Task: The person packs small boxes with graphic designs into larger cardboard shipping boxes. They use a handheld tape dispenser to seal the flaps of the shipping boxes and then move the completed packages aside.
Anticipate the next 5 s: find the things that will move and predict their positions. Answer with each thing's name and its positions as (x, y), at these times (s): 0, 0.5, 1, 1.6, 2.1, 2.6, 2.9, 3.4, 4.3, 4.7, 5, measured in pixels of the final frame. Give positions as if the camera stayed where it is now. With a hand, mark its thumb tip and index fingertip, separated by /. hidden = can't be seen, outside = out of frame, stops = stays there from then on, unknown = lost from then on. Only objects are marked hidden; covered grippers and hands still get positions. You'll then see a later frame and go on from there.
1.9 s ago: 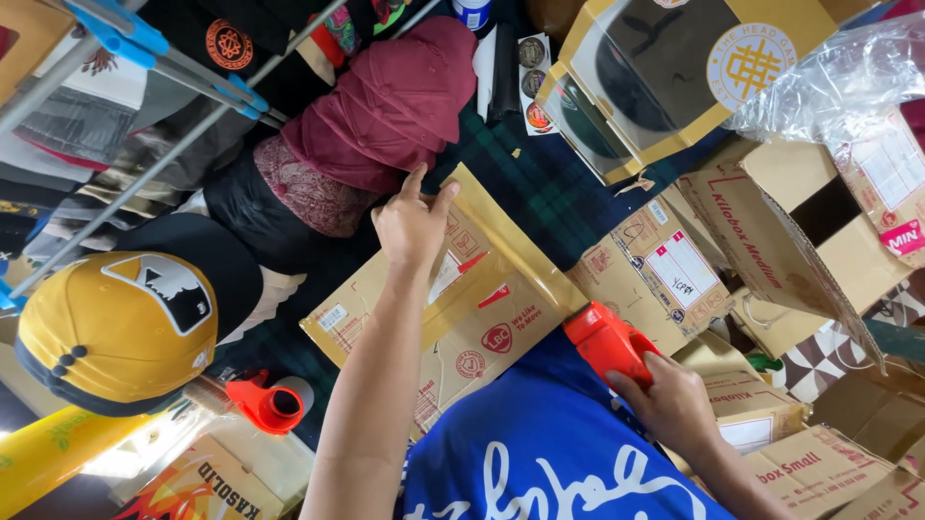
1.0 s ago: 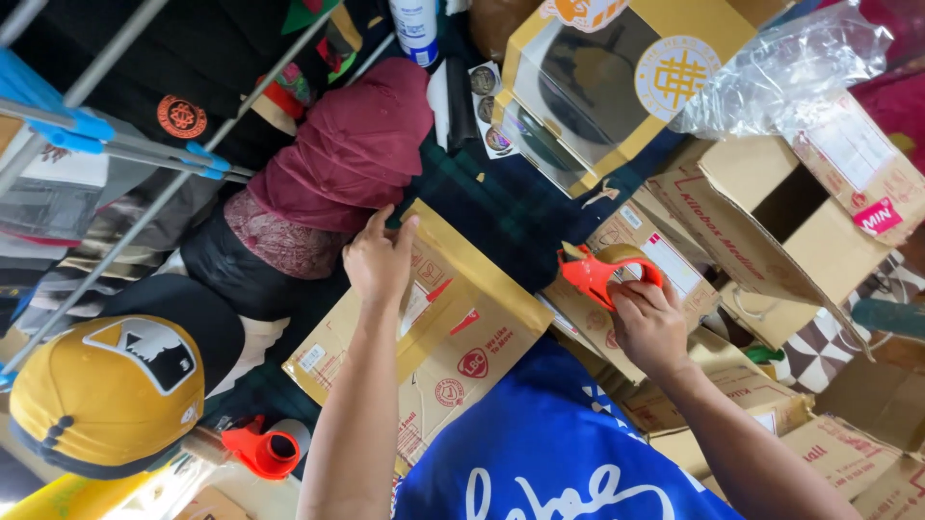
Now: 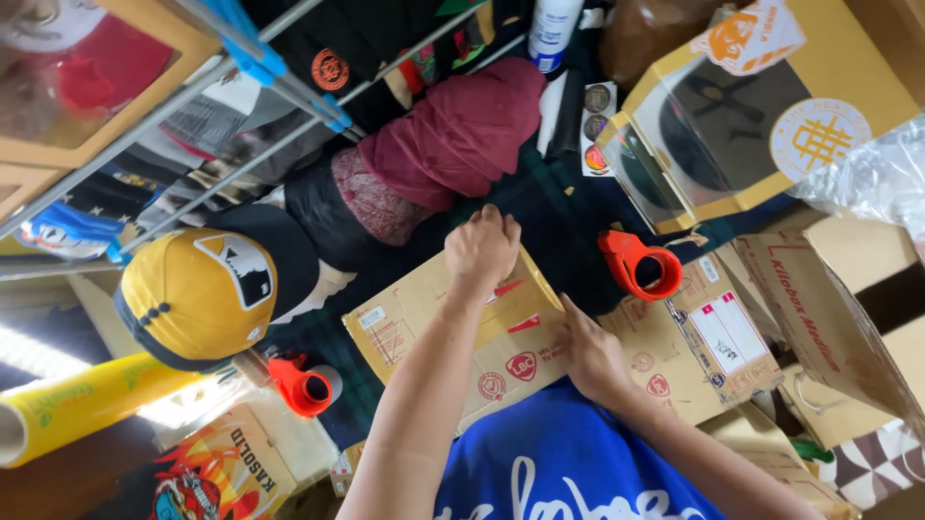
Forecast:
taped LBC cardboard box with torn label: (462, 329) (474, 322) (474, 331) (454, 330) outside outside (401, 510) (375, 484) stops
LBC cardboard box with pink-and-white handwritten label: (691, 347) (691, 347) (691, 347) (691, 347) (691, 347) (691, 347) (691, 347) (691, 347) (691, 347) (691, 347) (713, 352)
left hand: (514, 220)/(497, 228) (464, 270)/(445, 241) (378, 389)/(372, 363) (351, 457)/(330, 405) outside outside outside outside (425, 422)/(425, 403) (548, 379)/(555, 350) (657, 381)/(662, 332)
right hand: (566, 344)/(568, 294) (576, 339)/(566, 312) (486, 325)/(506, 285) (478, 340)/(483, 291) outside outside (358, 518)/(321, 496) (430, 469)/(416, 469) (512, 404)/(504, 368) (636, 397)/(630, 389) (683, 406)/(707, 415)

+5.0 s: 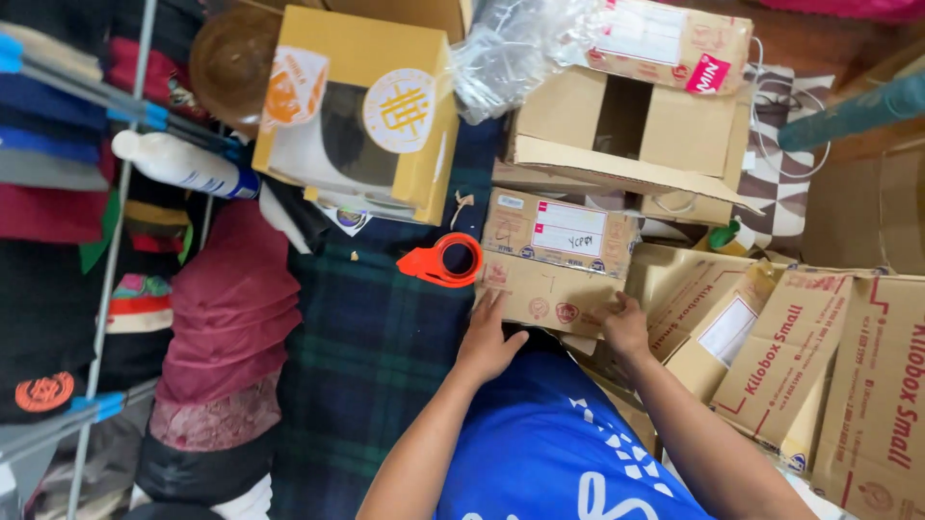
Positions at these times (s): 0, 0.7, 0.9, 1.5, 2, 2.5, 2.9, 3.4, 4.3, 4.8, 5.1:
LBC cardboard box with pink-and-white handwritten label: (556, 260) (591, 256) (616, 290) outside (293, 474) (268, 516) (321, 481) (326, 445) (314, 452) (306, 499) (321, 490)
left hand: (525, 331)/(502, 289) (550, 308)/(518, 265) (582, 344)/(551, 276) outside outside outside outside outside/(377, 518) (432, 511)/(421, 494) outside outside
right hand: (587, 311)/(614, 295) (616, 295)/(653, 269) (694, 310)/(714, 280) (514, 393)/(494, 336) (375, 389)/(346, 346) (383, 368)/(396, 411) (463, 437)/(408, 395) (437, 377)/(399, 391) (269, 478)/(200, 446) (335, 458)/(272, 409) (325, 432)/(248, 390)

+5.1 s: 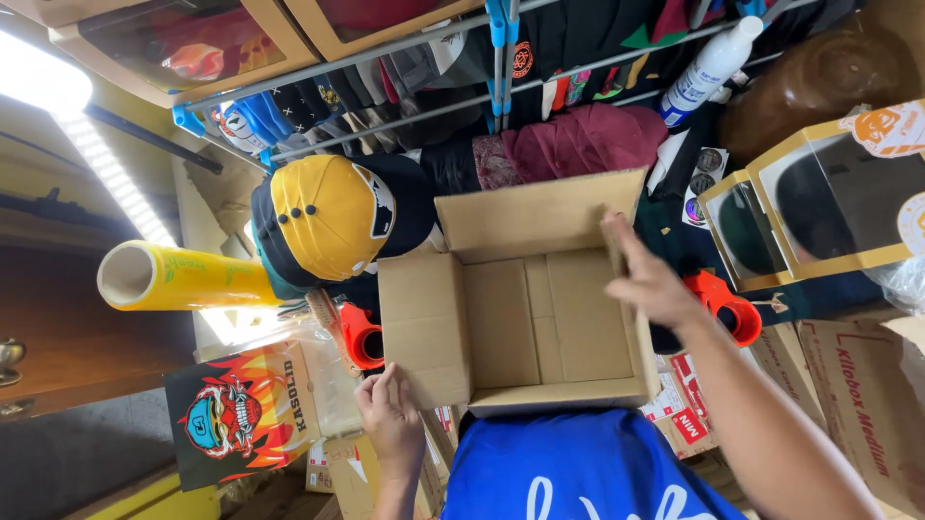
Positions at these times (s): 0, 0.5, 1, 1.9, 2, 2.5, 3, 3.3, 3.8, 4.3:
LBC cardboard box with pink-and-white handwritten label: (542, 306) (542, 305) (546, 320) (552, 339) (554, 344) (554, 322) (552, 307) stops
flat black box with flaming mask graphic: (241, 415) (241, 415) (241, 415) (241, 415) (241, 415) (241, 415) (241, 413) (245, 408) (231, 410) (220, 427)
left hand: (401, 385)/(393, 366) (475, 390)/(438, 355) (474, 404)/(452, 342) (497, 287)/(483, 264) (494, 289)/(475, 280) (488, 295)/(459, 266) (262, 433)/(280, 432) (267, 436)/(273, 447) (256, 435)/(248, 462) (263, 457)/(261, 470)
right hand: (616, 289)/(614, 210) (670, 245)/(672, 214) (599, 250)/(604, 207) (625, 272)/(656, 230) (620, 265)/(618, 249) (606, 239)/(615, 208) (588, 273)/(602, 233) (577, 298)/(585, 264) (340, 368)/(320, 327) (265, 403)/(264, 363)

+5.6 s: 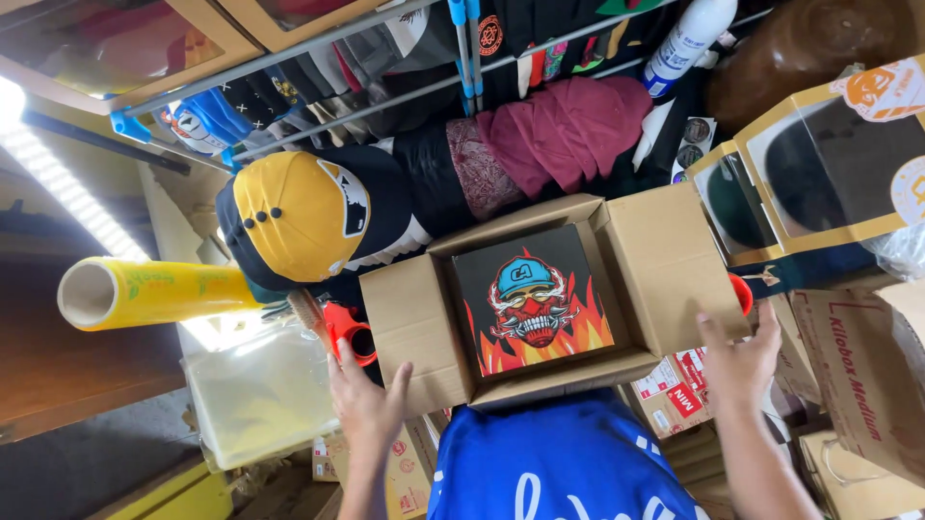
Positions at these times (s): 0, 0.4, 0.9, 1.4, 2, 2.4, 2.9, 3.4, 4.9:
orange tape dispenser with tan tape: (740, 293) (740, 293) (740, 293) (740, 293) (740, 293) (740, 293) (740, 293) (740, 293) (688, 249)
LBC cardboard box with pink-and-white handwritten label: (538, 303) (533, 301) (535, 308) (538, 299) (538, 318) (542, 328) (534, 312) (540, 306) (544, 314)
left hand: (408, 363)/(339, 341) (477, 396)/(487, 362) (478, 403)/(497, 390) (498, 395)/(499, 384) (510, 404)/(484, 363) (512, 402)/(484, 360) (491, 372)/(447, 328) (484, 320)/(457, 283) (510, 330)/(499, 306)
right hand: (700, 313)/(768, 302) (603, 361)/(595, 340) (686, 357)/(622, 349) (642, 365)/(634, 344) (640, 363)/(646, 334) (654, 198)/(608, 214) (608, 302)/(605, 266) (613, 307)/(620, 279) (699, 278)/(700, 276)

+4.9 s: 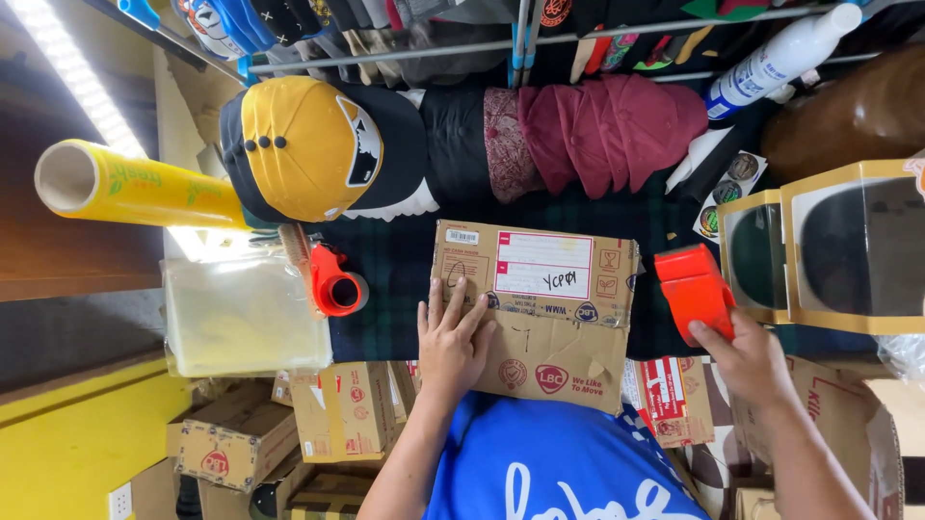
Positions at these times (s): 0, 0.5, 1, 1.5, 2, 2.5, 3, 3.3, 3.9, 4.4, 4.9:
orange tape dispenser with tan tape: (695, 293) (524, 327) (534, 318) (517, 319) (520, 306) (519, 306) (489, 300) (500, 302) (706, 322) (675, 314) (692, 331)
LBC cardboard box with pink-and-white handwritten label: (530, 313) (537, 305) (545, 299) (545, 299) (545, 299) (545, 299) (529, 297) stops
left hand: (491, 324)/(487, 298) (484, 321)/(481, 293) (459, 306)/(474, 330) (460, 303)/(462, 305) (383, 276)/(388, 277) (421, 298)/(415, 294) (446, 317)/(415, 265) (491, 330)/(443, 271) (500, 318)/(449, 269) (619, 354)/(609, 292) (643, 345)/(649, 289)
right hand: (696, 325)/(698, 322) (538, 343)/(538, 329) (545, 334)/(538, 318) (530, 339)/(539, 327) (532, 326)/(543, 320) (528, 325)/(537, 319) (499, 312)/(517, 312) (510, 314)/(528, 315) (720, 335)/(735, 341) (671, 326)/(702, 330) (700, 356)/(720, 355)

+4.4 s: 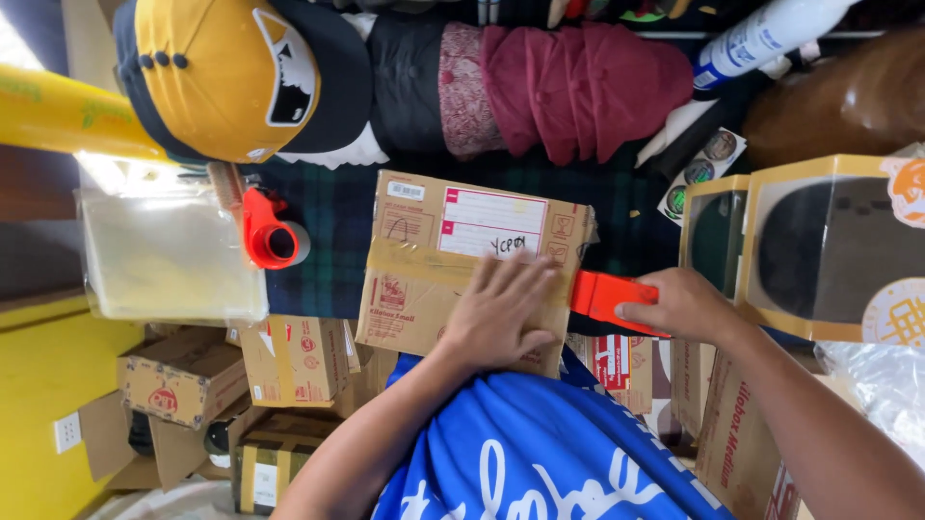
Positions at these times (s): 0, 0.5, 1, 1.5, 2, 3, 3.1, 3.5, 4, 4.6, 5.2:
orange tape dispenser with tan tape: (619, 302) (639, 318) (662, 336) (629, 304) (662, 278) (659, 274) (659, 274) (651, 262) (581, 342) (588, 414) (587, 399)
left hand: (556, 339)/(555, 273) (581, 332)/(596, 273) (576, 330)/(598, 275) (573, 330)/(591, 289) (578, 331)/(568, 302) (416, 284)/(361, 232) (411, 296)/(356, 242) (534, 276)/(539, 205) (594, 265)/(579, 275) (598, 207)/(597, 202) (586, 201)/(590, 197)
right hand: (613, 314)/(644, 321) (639, 344)/(660, 344) (659, 364)/(682, 371) (617, 316)/(639, 326) (624, 302)/(646, 293) (535, 274)/(583, 231) (541, 269)/(574, 223) (617, 282)/(639, 288) (557, 368)/(557, 348) (574, 441)/(572, 442) (571, 417)/(572, 411)

